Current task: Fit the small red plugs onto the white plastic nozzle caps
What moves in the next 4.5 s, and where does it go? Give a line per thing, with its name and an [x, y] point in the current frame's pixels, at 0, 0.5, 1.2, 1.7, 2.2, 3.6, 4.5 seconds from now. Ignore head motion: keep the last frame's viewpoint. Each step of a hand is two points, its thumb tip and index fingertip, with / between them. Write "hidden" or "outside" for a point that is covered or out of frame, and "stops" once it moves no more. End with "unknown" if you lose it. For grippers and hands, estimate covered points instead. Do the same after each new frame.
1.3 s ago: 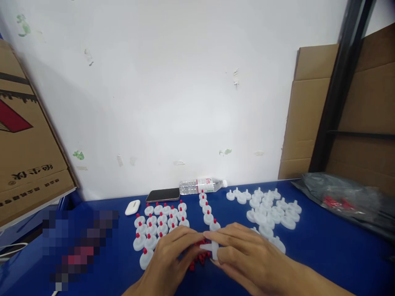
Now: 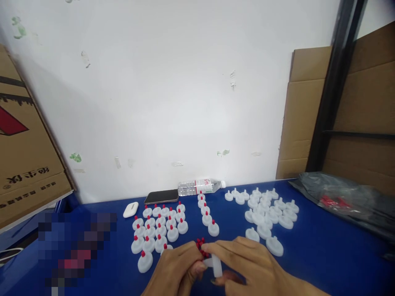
white plastic nozzle cap: [216, 265] [230, 211] [221, 220] [211, 199] stops
white plastic nozzle cap: [252, 235] hidden hidden hidden [238, 237] [218, 244] [216, 291]
small red plug: [217, 215] [226, 202] [221, 213] [211, 194] stops
left hand: [203, 266]/[208, 270] [188, 234]/[191, 240] [192, 241]/[200, 244] [192, 243]/[197, 250] [193, 245]/[195, 254] [204, 243]/[210, 244] outside/[230, 279]
right hand: [223, 267]/[220, 284] [227, 217]/[227, 213] [228, 216]/[237, 227] [233, 210]/[233, 213] [231, 220]/[241, 230] [214, 252]/[211, 235] [221, 292]/[208, 282]

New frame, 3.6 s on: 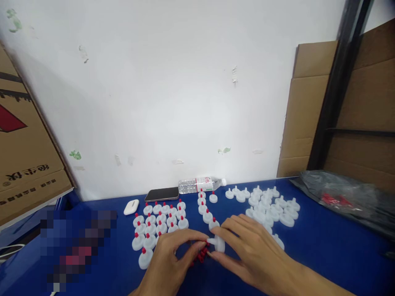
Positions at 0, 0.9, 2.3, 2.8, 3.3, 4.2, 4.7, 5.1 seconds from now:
white plastic nozzle cap: [218, 243] [217, 290] [223, 211] [212, 202] stops
white plastic nozzle cap: hidden hidden hidden hidden [236, 213] [219, 243] [219, 245] [220, 250]
small red plug: [207, 243] hidden [224, 205] [213, 197] stops
left hand: [205, 241]/[211, 241] outside/[231, 277] [180, 293]/[186, 286] [189, 232]/[193, 231] [187, 233]/[195, 232] [197, 247]/[205, 238] [199, 251]/[209, 246] [204, 252]/[210, 250]
right hand: [214, 250]/[211, 233] [222, 290]/[208, 280] [225, 216]/[237, 229] [248, 210]/[248, 210] [239, 213]/[235, 213] [213, 251]/[210, 234] [212, 265]/[208, 237] [216, 265]/[207, 236]

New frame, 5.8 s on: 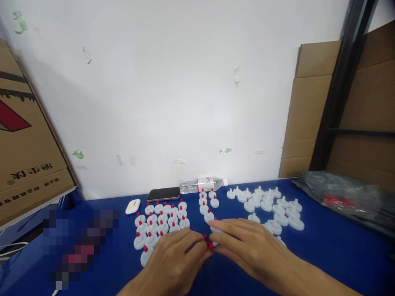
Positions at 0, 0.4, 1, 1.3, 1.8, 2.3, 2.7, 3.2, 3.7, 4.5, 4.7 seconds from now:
white plastic nozzle cap: [216, 239] [236, 210] [232, 223] [230, 225] [212, 208] stops
white plastic nozzle cap: hidden hidden hidden hidden hidden hidden [236, 212] [223, 228] [217, 246] [220, 262] [221, 273]
small red plug: [209, 243] [228, 213] [229, 219] [222, 213] [212, 201] stops
left hand: [207, 251]/[210, 255] [192, 230]/[195, 236] [192, 235]/[197, 244] [194, 248]/[194, 258] [187, 243]/[188, 254] [191, 245]/[188, 253] [188, 244]/[191, 258] [186, 235]/[194, 241] [200, 248]/[215, 243] [198, 252]/[208, 261] [202, 257]/[205, 270]
right hand: [221, 245]/[211, 240] [232, 213]/[235, 215] [232, 222]/[230, 224] [229, 213]/[236, 224] [237, 207]/[240, 212] [240, 214]/[238, 215] [239, 214]/[229, 208] [226, 232]/[211, 216] [220, 254]/[207, 231] [220, 268]/[210, 255] [220, 281]/[211, 265]

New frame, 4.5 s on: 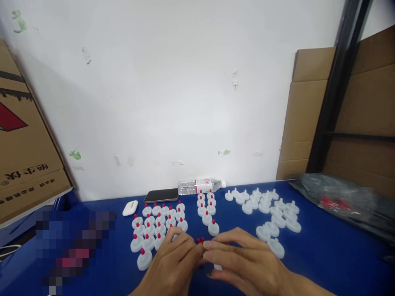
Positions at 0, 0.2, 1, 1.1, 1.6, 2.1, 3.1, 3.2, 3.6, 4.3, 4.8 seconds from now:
white plastic nozzle cap: [218, 265] [219, 275] [227, 220] [227, 220] [220, 206] stops
white plastic nozzle cap: hidden hidden hidden hidden hidden [241, 214] [217, 230] [218, 238] [216, 244] [219, 248] [222, 258]
small red plug: hidden hidden hidden [227, 213] [220, 200] stops
small red plug: hidden hidden hidden hidden hidden hidden hidden hidden [205, 245] [207, 251] [208, 260]
left hand: [196, 254]/[206, 263] [201, 260]/[203, 273] [184, 261]/[179, 269] [188, 271]/[182, 274] [185, 266]/[184, 276] [183, 266]/[188, 266] [187, 240]/[194, 245] [192, 243]/[199, 247] [202, 247]/[211, 243] [208, 249]/[211, 250] [209, 261]/[212, 263]
right hand: [218, 270]/[209, 257] [218, 284]/[209, 267] [228, 228]/[235, 231] [226, 226]/[236, 233] [238, 208]/[238, 209] [243, 215]/[239, 215] [223, 237]/[209, 225] [223, 245]/[206, 230] [221, 252]/[205, 236] [231, 258]/[222, 260] [229, 264]/[235, 282]

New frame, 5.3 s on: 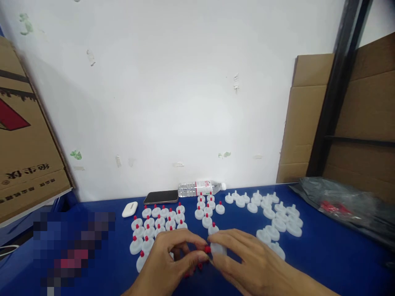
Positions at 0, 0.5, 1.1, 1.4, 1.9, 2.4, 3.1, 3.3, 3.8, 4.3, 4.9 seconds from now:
white plastic nozzle cap: [218, 250] [230, 220] [216, 218] stops
white plastic nozzle cap: [264, 237] [264, 237] [264, 237] [264, 237] hidden hidden [219, 242] [219, 246] [217, 249] [219, 259] [217, 257]
small red plug: [208, 249] [229, 213] [216, 212] stops
left hand: [207, 250]/[207, 249] [189, 268]/[182, 274] [186, 272]/[185, 281] [189, 275]/[187, 288] [200, 278]/[193, 291] [202, 283]/[203, 287] [195, 261]/[211, 251] [195, 261]/[210, 255] [204, 261]/[212, 258] [208, 263]/[219, 263] [214, 271]/[207, 241]
right hand: [224, 260]/[213, 261] [230, 221]/[231, 228] [231, 209]/[244, 227] [249, 216]/[262, 223] [242, 231]/[243, 226] [256, 230]/[241, 221] [223, 253]/[205, 234] [222, 256]/[204, 235] [221, 261]/[204, 238] [220, 267]/[203, 245] [225, 267]/[206, 262]

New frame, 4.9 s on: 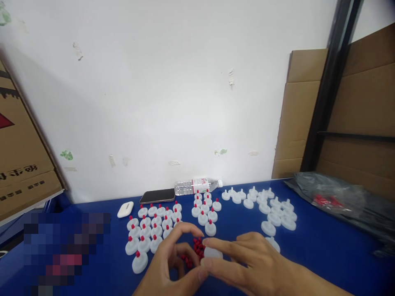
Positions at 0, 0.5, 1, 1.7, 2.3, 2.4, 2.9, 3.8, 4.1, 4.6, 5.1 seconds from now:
white plastic nozzle cap: [212, 256] [211, 269] [210, 285] [210, 270] [210, 259] [210, 262] [186, 196] [190, 201] stops
white plastic nozzle cap: [268, 229] [268, 229] [268, 229] [268, 229] [268, 229] [268, 229] hidden hidden [254, 216] [226, 214] hidden
small red plug: hidden hidden [208, 295] hidden hidden hidden [184, 190] [190, 195] stops
small red plug: hidden hidden hidden hidden hidden hidden hidden hidden [184, 257] [177, 247] hidden

